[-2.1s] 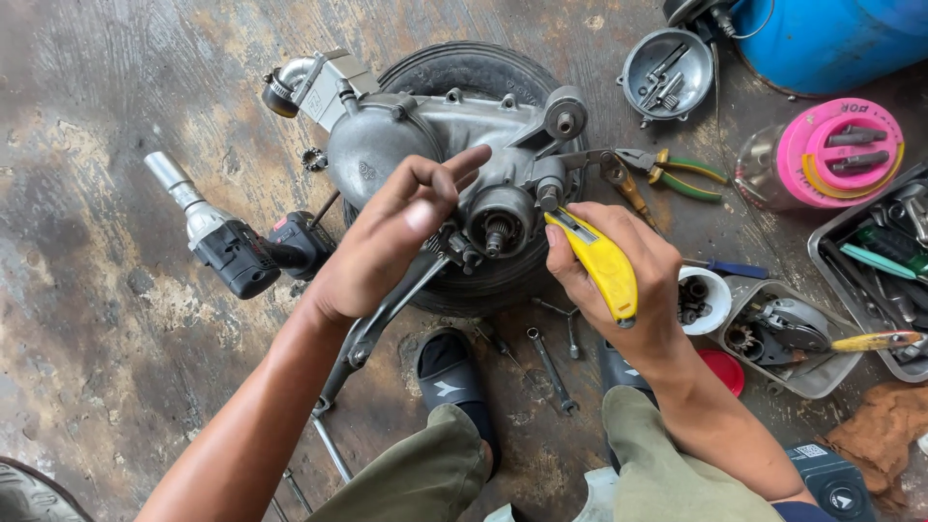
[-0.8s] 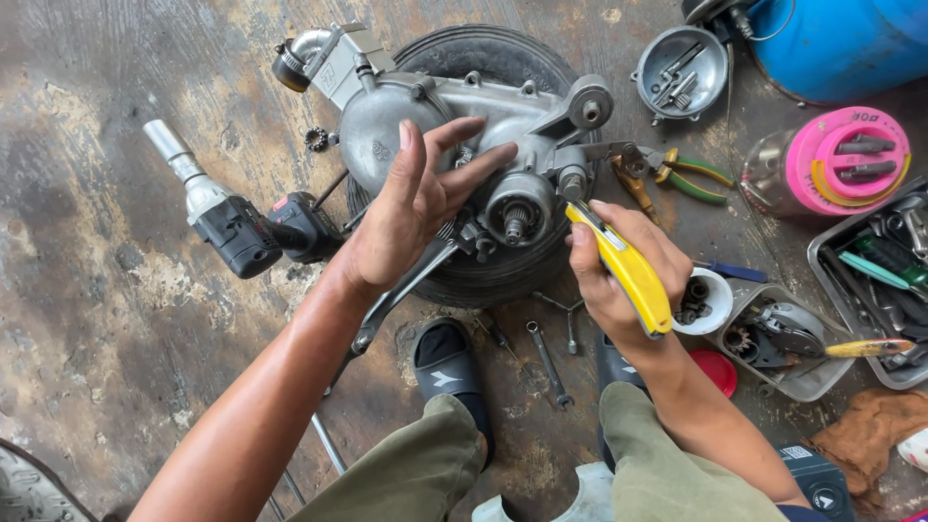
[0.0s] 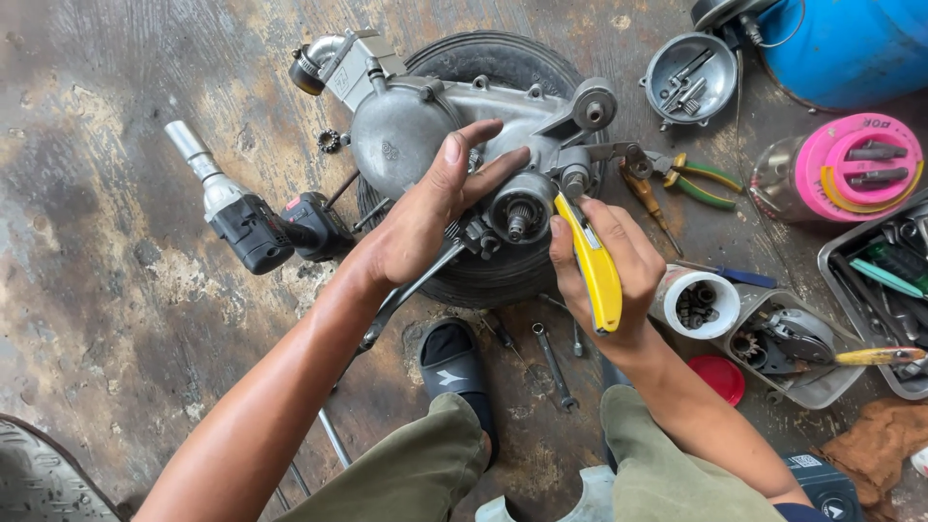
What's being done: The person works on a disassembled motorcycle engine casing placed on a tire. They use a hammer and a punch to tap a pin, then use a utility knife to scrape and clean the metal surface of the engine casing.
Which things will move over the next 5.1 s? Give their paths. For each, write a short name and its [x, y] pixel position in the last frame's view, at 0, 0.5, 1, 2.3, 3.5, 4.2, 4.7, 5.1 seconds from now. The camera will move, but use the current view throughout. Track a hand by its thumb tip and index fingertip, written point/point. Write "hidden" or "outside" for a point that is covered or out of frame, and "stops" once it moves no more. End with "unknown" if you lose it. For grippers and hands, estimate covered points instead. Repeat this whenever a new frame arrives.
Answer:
yellow utility knife: [593, 262] [605, 270] [610, 264] [709, 303] [713, 197] [704, 160] [761, 115] [877, 126]
left hand: [441, 142]/[502, 128] [440, 146]/[498, 131] [431, 145]/[495, 127] [554, 338]/[563, 311] [638, 336]/[631, 325] [650, 194]/[644, 161] [658, 190]/[660, 153] [649, 186]/[664, 146]
right hand: [558, 219]/[584, 201] [571, 223]/[589, 207] [574, 230]/[587, 199] [655, 282]/[672, 253] [660, 169]/[690, 137] [672, 165]/[665, 126] [713, 134]/[705, 68] [829, 111]/[789, 65]

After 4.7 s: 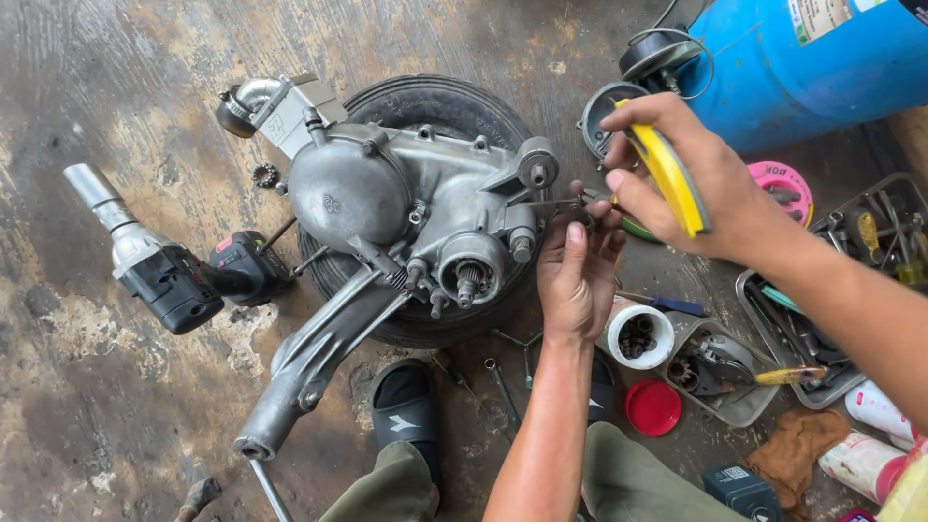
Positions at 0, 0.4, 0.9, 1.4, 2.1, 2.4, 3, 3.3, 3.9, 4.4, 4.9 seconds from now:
yellow utility knife: [663, 170] [756, 186] [705, 224] [705, 196] [664, 173] [664, 156] [662, 112] [645, 100] [621, 102] [625, 99] [609, 99]
left hand: [575, 229]/[577, 192] [568, 225]/[580, 185] [588, 221]/[597, 198] [600, 227]/[600, 203] [607, 225]/[596, 202] [600, 227]/[594, 202] [583, 229]/[584, 216] [577, 224]/[580, 209] stops
right hand: [623, 184]/[614, 123] [718, 170]/[684, 123] [628, 212]/[636, 175] [621, 202]/[636, 172] [592, 195]/[611, 191] [592, 188]/[611, 181] [595, 164]/[601, 166] [580, 164]/[602, 169] [576, 170]/[609, 164] [576, 171]/[603, 163] [573, 171]/[603, 159]

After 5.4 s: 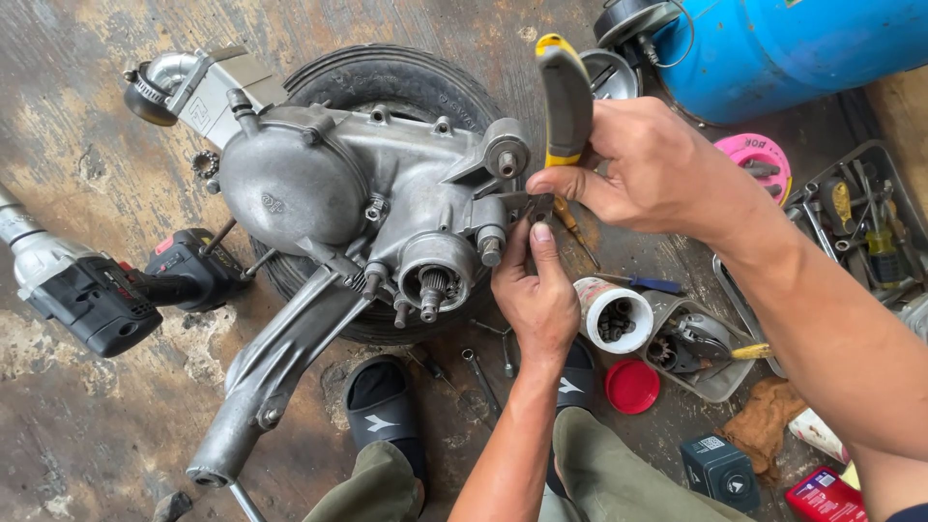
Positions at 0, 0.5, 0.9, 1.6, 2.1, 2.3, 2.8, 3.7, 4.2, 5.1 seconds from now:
yellow utility knife: [564, 104] [541, 110] [511, 138] [506, 136] [515, 137] [506, 150] [716, 53] [677, 255] [682, 262] [670, 265]
left hand: [544, 231]/[545, 215] [544, 233]/[544, 210] [544, 233]/[548, 218] [544, 233]/[548, 217] [545, 235]/[549, 217] [545, 236]/[545, 218] [550, 240]/[553, 224] [574, 208]/[578, 204] [576, 200]/[571, 178] [549, 203]/[561, 201]
right hand: [537, 188]/[572, 169] [539, 189]/[570, 171] [528, 207]/[551, 172] [526, 205]/[559, 172] [535, 204]/[565, 172] [532, 213]/[537, 175] [631, 130]/[640, 121] [596, 217]/[613, 200] [600, 215]/[618, 199] [597, 218]/[604, 205]

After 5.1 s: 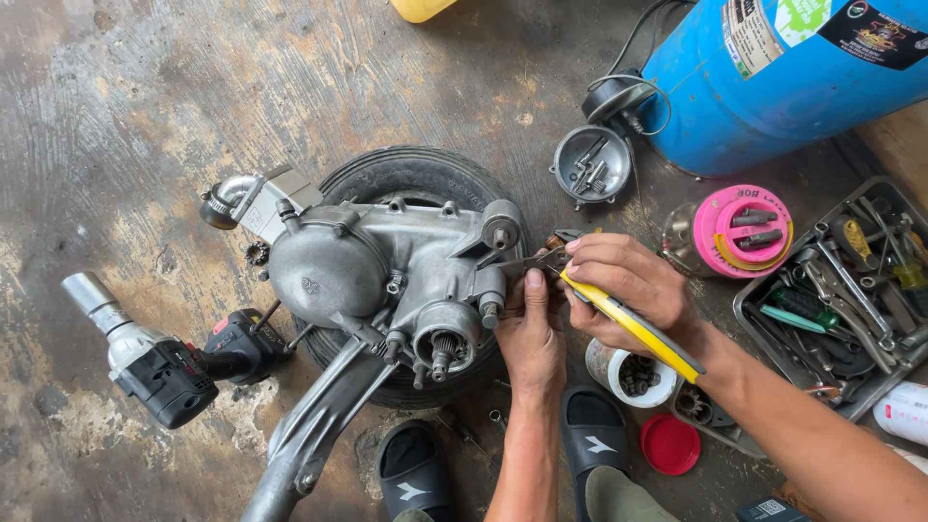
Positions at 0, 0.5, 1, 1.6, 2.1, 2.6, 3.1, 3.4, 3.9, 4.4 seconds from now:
yellow utility knife: [635, 323] [638, 319] [649, 315] [642, 307] [609, 328] [612, 332] [603, 301] [600, 292] [584, 292] [580, 291]
left hand: [534, 269]/[546, 267] [533, 270]/[546, 269] [537, 281]/[543, 268] [542, 284]/[541, 276] [529, 287]/[539, 276] [531, 289]/[540, 275] [532, 283]/[538, 266] [529, 282]/[535, 268] [541, 287]/[535, 273] [542, 288]/[538, 272]
right hand: [568, 283]/[569, 273] [570, 279]/[573, 272] [575, 283]/[583, 268] [565, 284]/[575, 269] [552, 292]/[555, 280] [563, 288]/[573, 274] [606, 281]/[581, 245] [600, 273]/[595, 248] [552, 281]/[560, 273] [553, 276]/[564, 275]

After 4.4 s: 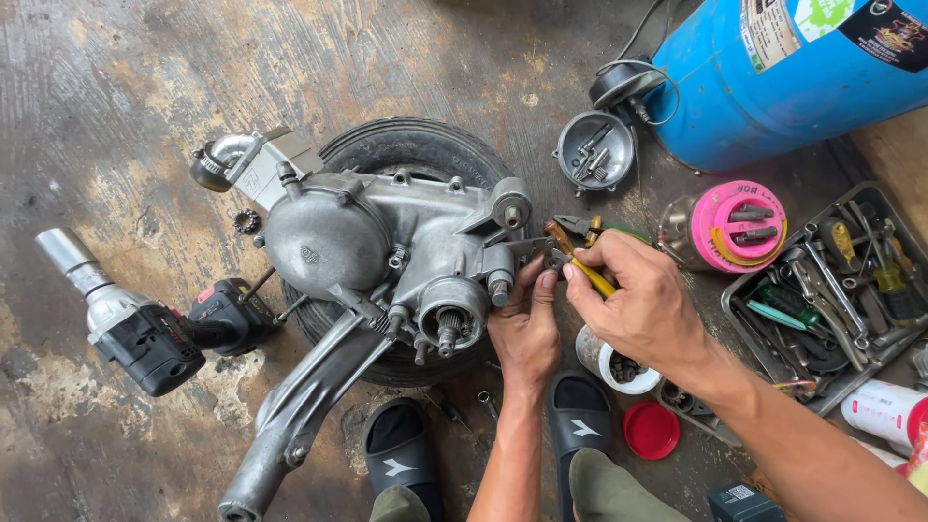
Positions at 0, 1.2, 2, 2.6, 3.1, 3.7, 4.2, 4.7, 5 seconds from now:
yellow utility knife: [597, 281] [594, 279] [600, 267] [595, 264] [618, 242] [594, 264] stops
left hand: [552, 278]/[549, 262] [549, 278]/[544, 264] [553, 280]/[542, 263] [555, 278]/[542, 262] [553, 279]/[542, 265] [556, 285]/[544, 265] [574, 265]/[566, 254] [567, 265]/[559, 265] [566, 265]/[556, 267]
right hand: [571, 265]/[581, 265] [573, 265]/[585, 270] [572, 254]/[584, 254] [573, 250]/[582, 258] [594, 235]/[598, 230] [578, 275]/[579, 248] [580, 263]/[596, 286] [578, 255]/[601, 283] [577, 256]/[598, 287]

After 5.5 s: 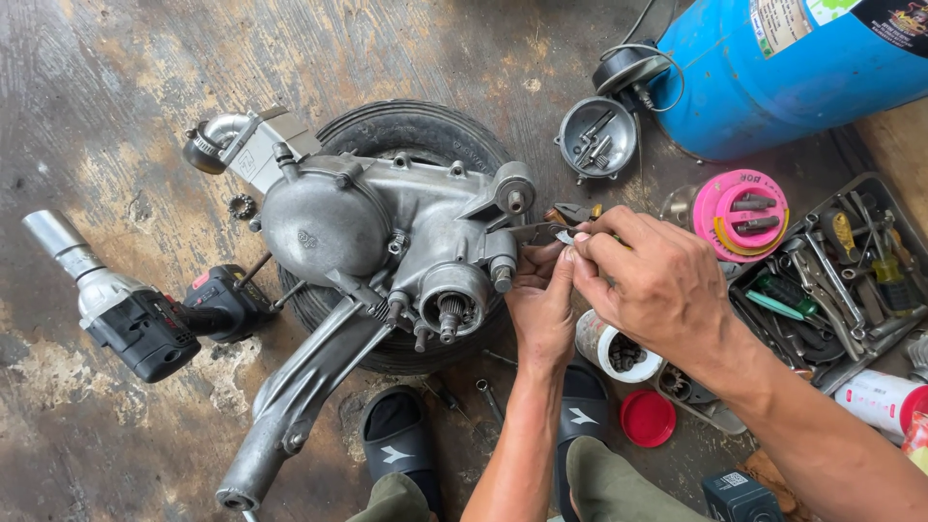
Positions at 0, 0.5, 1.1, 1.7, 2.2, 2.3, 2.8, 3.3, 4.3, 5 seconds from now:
left hand: [571, 249]/[562, 250] [569, 246]/[557, 244] [573, 251]/[560, 250] [573, 242]/[559, 243] [578, 238]/[555, 241] [578, 237]/[555, 239] [571, 248]/[559, 215] [561, 254]/[561, 230] [551, 262]/[547, 244] [554, 252]/[552, 246]

